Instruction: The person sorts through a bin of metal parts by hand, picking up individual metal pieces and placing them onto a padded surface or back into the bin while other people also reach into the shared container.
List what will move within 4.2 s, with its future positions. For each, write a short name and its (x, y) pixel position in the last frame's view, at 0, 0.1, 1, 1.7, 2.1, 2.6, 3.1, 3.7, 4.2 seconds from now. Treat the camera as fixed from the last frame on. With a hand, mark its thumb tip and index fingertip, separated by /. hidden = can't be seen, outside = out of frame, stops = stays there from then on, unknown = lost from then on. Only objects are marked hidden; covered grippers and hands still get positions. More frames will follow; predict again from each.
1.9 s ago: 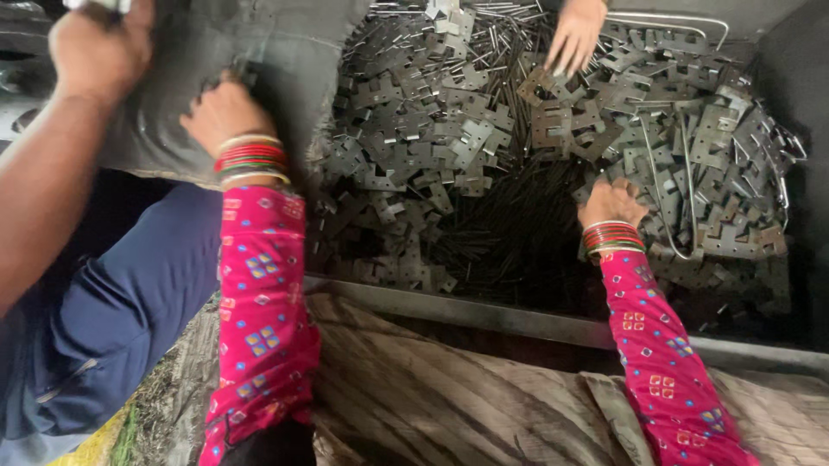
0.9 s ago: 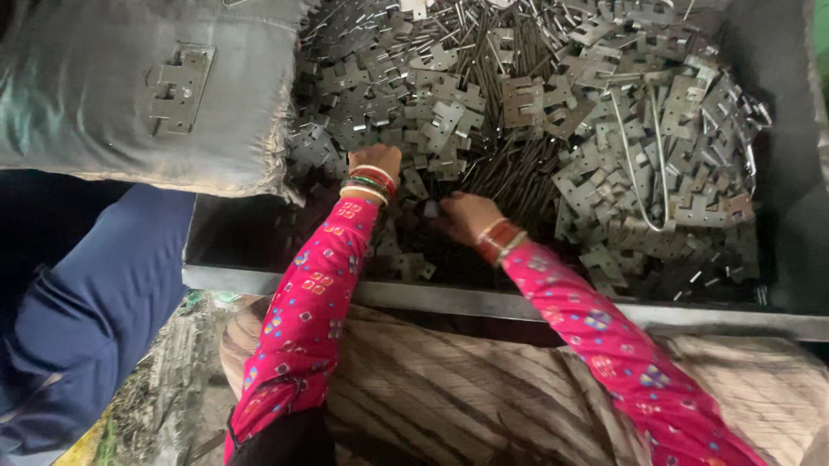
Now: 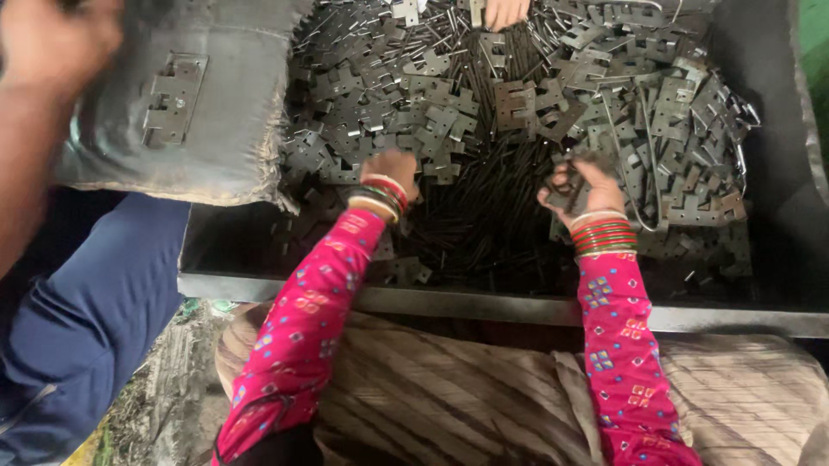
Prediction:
flat metal hinge leaf: (567, 189) (556, 195) (472, 157) (327, 120) (192, 86) (192, 86) (192, 86) (192, 86) hidden
knuckled metal hinge leaf: hidden (410, 189) (460, 153) (301, 119) (178, 93) (178, 93) (178, 93) hidden hidden
flat metal hinge leaf: hidden hidden hidden hidden (602, 158) (440, 230) (434, 225) (534, 185) (363, 63)
knuckled metal hinge leaf: hidden hidden hidden hidden hidden (424, 154) (430, 148) (441, 135) (360, 65)
left hand: (407, 185)/(403, 175) (412, 152)/(413, 149) (454, 162)/(454, 147) (264, 66)/(225, 37) (394, 199)/(382, 192) (403, 148)/(395, 129) (424, 118)/(429, 120) (443, 123)/(443, 117) (352, 116)/(342, 104)
right hand: (583, 152)/(572, 157) (563, 159)/(555, 159) (511, 170)/(527, 162) (555, 198)/(575, 183) (619, 147)/(596, 141) (445, 246)/(451, 227) (449, 241)/(450, 221) (528, 162)/(516, 157) (534, 183)/(562, 180)

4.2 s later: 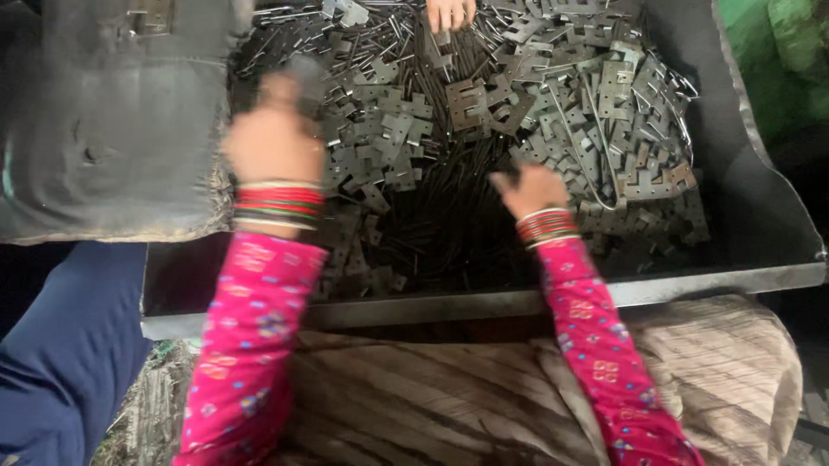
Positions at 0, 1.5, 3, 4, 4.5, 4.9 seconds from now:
flat metal hinge leaf: (306, 80) (106, 146) hidden hidden hidden hidden
knuckled metal hinge leaf: (303, 83) (90, 150) hidden hidden hidden hidden
metal hinge assembly: hidden hidden (236, 63) (112, 109) (112, 109) hidden
flat metal hinge leaf: hidden hidden hidden (559, 181) (456, 229) (571, 168)
knuckled metal hinge leaf: hidden hidden hidden hidden (369, 171) (351, 111)
left hand: (301, 135)/(288, 124) (377, 182)/(370, 174) (227, 103)/(220, 72) (342, 189)/(339, 183) (369, 183)/(368, 172) (335, 133)/(343, 93)
right hand: (493, 179)/(520, 172) (415, 248)/(417, 241) (524, 201)/(547, 183) (581, 137)/(555, 148) (484, 232)/(469, 225) (579, 141)/(570, 146)

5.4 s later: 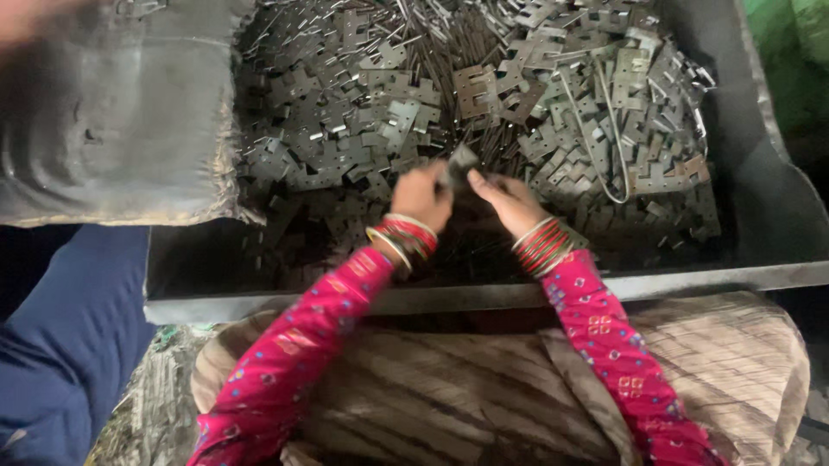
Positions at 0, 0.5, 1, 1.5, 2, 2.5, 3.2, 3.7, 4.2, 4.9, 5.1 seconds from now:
flat metal hinge leaf: (460, 168) (303, 142) (137, 113) (137, 113) hidden hidden hidden hidden hidden hidden hidden
knuckled metal hinge leaf: (456, 168) (295, 143) (122, 116) (122, 116) hidden hidden hidden hidden hidden hidden hidden
flat metal hinge leaf: hidden hidden (563, 156) (423, 186) (501, 180) (280, 43) (126, 123) (126, 123) (126, 123) hidden hidden
knuckled metal hinge leaf: hidden hidden hidden hidden (423, 161) (278, 46) (112, 134) (112, 134) hidden hidden hidden
flat metal hinge leaf: hidden hidden hidden hidden hidden hidden (569, 160) (405, 199) (500, 137) (270, 40) (230, 59)
knuckled metal hinge leaf: hidden hidden hidden hidden hidden hidden hidden hidden (373, 122) (272, 42) (226, 66)
left hand: (450, 187)/(453, 168) (110, 114)/(106, 98) (360, 156)/(359, 140) (360, 161)/(353, 141) (428, 141)/(424, 149) (283, 107)/(266, 114) (371, 161)/(371, 156) (351, 159)/(348, 153) (349, 110)/(359, 112) (268, 111)/(260, 118) (100, 114)/(85, 100)
right hand: (477, 179)/(474, 192) (554, 179)/(555, 181) (571, 141)/(563, 136) (438, 203)/(442, 187) (504, 159)/(479, 159) (510, 183)/(539, 172) (562, 151)/(566, 142) (420, 208)/(413, 193) (480, 150)/(482, 145) (502, 172)/(530, 154) (532, 164)/(555, 150)

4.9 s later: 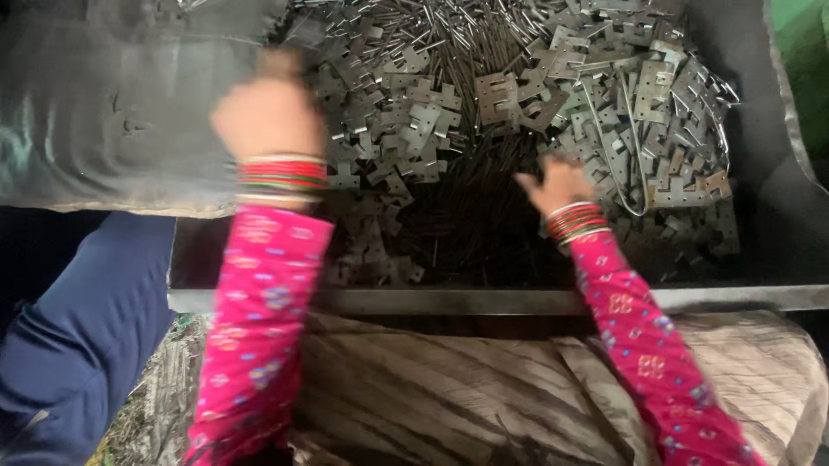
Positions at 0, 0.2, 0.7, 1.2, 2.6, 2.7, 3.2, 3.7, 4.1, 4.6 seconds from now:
flat metal hinge leaf: (301, 39) (261, 57) (150, 106) (150, 106) (150, 106) (150, 106) hidden hidden hidden hidden
knuckled metal hinge leaf: (298, 41) (252, 63) (134, 118) (134, 118) hidden hidden hidden hidden hidden hidden
metal hinge assembly: hidden hidden (574, 155) (489, 150) (84, 65) (85, 71) (91, 96) (97, 120) stops
flat metal hinge leaf: hidden hidden hidden hidden hidden hidden (586, 136) (503, 161) (549, 139) (479, 177)
knuckled metal hinge leaf: hidden hidden hidden hidden hidden hidden hidden (441, 140) (410, 113) (476, 177)
left hand: (291, 108)/(282, 115) (130, 105)/(115, 91) (356, 156)/(356, 162) (367, 132)/(345, 131) (84, 93)/(70, 69) (99, 99)/(77, 80) (405, 165)/(405, 158) (437, 132)/(438, 135) (407, 100)/(403, 86) (488, 185)/(459, 167)
right hand: (518, 178)/(547, 161) (548, 172)/(572, 158) (593, 129)/(588, 127) (477, 161)/(497, 154) (539, 159)/(554, 142) (536, 158)/(553, 144) (641, 112)/(601, 115) (493, 180)/(508, 172) (523, 159)/(521, 156) (495, 156)/(474, 171)

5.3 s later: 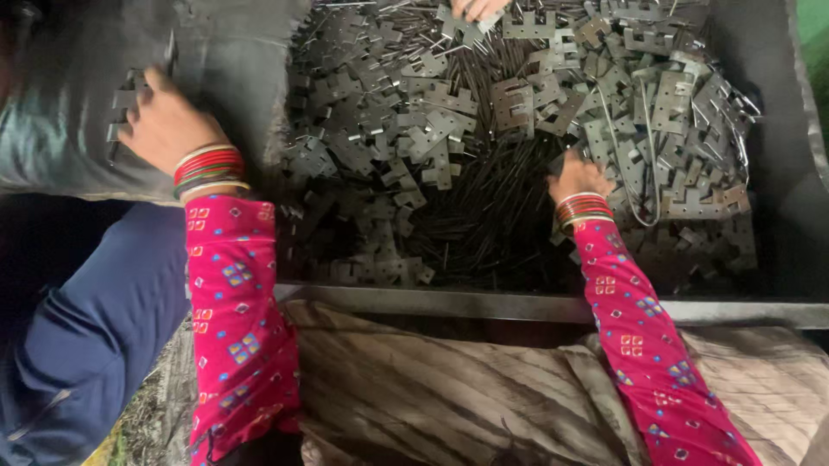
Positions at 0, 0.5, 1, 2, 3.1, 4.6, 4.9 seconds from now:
flat metal hinge leaf: (166, 67) (188, 105) hidden hidden hidden hidden hidden
knuckled metal hinge leaf: (315, 142) (174, 109) hidden hidden hidden hidden hidden
metal hinge assembly: hidden hidden (566, 153) (496, 172) (204, 89) stops
metal hinge assembly: hidden hidden hidden hidden (548, 184) (502, 191) (455, 129)
left hand: (166, 100)/(145, 66) (430, 180)/(430, 183) (400, 183)/(398, 186) (487, 202)/(481, 179) (430, 159)/(431, 139) (513, 207)/(494, 175) (443, 138)/(442, 113)
right hand: (549, 180)/(569, 164) (631, 136)/(630, 126) (540, 156)/(555, 159) (508, 161)/(482, 181) (536, 195)/(553, 183) (535, 170)/(521, 180) (529, 198)/(552, 193)

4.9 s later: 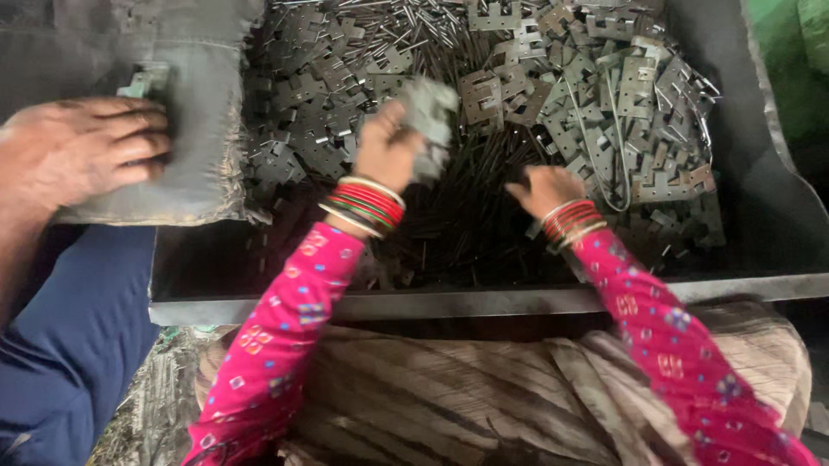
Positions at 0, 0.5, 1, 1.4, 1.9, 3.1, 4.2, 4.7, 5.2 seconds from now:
metal hinge assembly: (429, 123) (133, 88) (150, 111) stops
flat metal hinge leaf: hidden hidden (605, 149) (501, 197) (585, 181) (102, 122) stops
knuckled metal hinge leaf: hidden hidden hidden hidden (384, 129) (91, 125) stops
knuckled metal hinge leaf: hidden hidden hidden hidden hidden hidden (444, 176) (409, 140) (414, 125)
flat metal hinge leaf: hidden hidden hidden hidden hidden hidden (531, 204) (558, 210) (420, 126)
left hand: (416, 133)/(413, 108) (161, 83)/(125, 45) (367, 195)/(365, 187) (366, 208)/(363, 198) (381, 93)/(389, 101) (205, 68)/(184, 59) (430, 184)/(427, 170) (402, 122)/(412, 125) (399, 139)/(396, 119)
right hand: (508, 189)/(531, 182) (527, 197)/(543, 189) (679, 114)/(620, 124) (523, 204)/(511, 189) (600, 144)/(585, 147) (545, 234)/(560, 214) (527, 196)/(544, 187) (557, 175)/(543, 172) (477, 213)/(491, 198)

